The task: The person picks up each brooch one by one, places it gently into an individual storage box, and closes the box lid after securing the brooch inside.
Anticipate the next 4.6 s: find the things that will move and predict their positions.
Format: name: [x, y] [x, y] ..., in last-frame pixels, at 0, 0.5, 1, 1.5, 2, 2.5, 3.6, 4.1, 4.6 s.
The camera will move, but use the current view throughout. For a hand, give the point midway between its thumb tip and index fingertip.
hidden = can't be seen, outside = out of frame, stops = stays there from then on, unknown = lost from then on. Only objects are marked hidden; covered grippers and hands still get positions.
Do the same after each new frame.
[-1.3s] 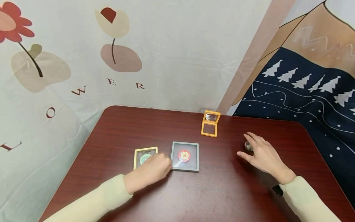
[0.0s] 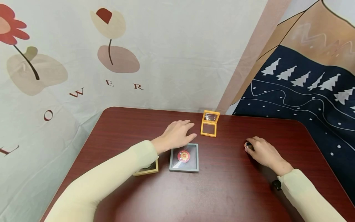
orange hinged storage box: [210, 123] [210, 123] [210, 123] [210, 123] [212, 126] [212, 129] [220, 141] stops
round dark multicolored brooch: [248, 146] [249, 146] [249, 146] [249, 146] [245, 142] [244, 138] [233, 138] [222, 144] [218, 147]
left hand: [190, 130] [196, 127] [195, 130] [197, 130] [199, 132] [200, 136] [207, 150] stops
right hand: [242, 145] [242, 147] [243, 146] [243, 146] [239, 142] [237, 138] [225, 138] [216, 145] [212, 148]

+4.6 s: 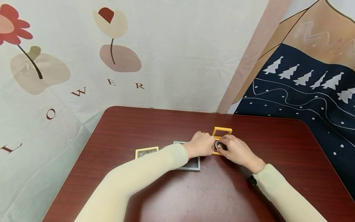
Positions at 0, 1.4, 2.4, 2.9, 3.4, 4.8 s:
left hand: [206, 148] [206, 149] [207, 156] [207, 157] [205, 156] [208, 153]
right hand: [214, 147] [228, 132] [226, 144] [224, 149] [224, 151] [225, 154]

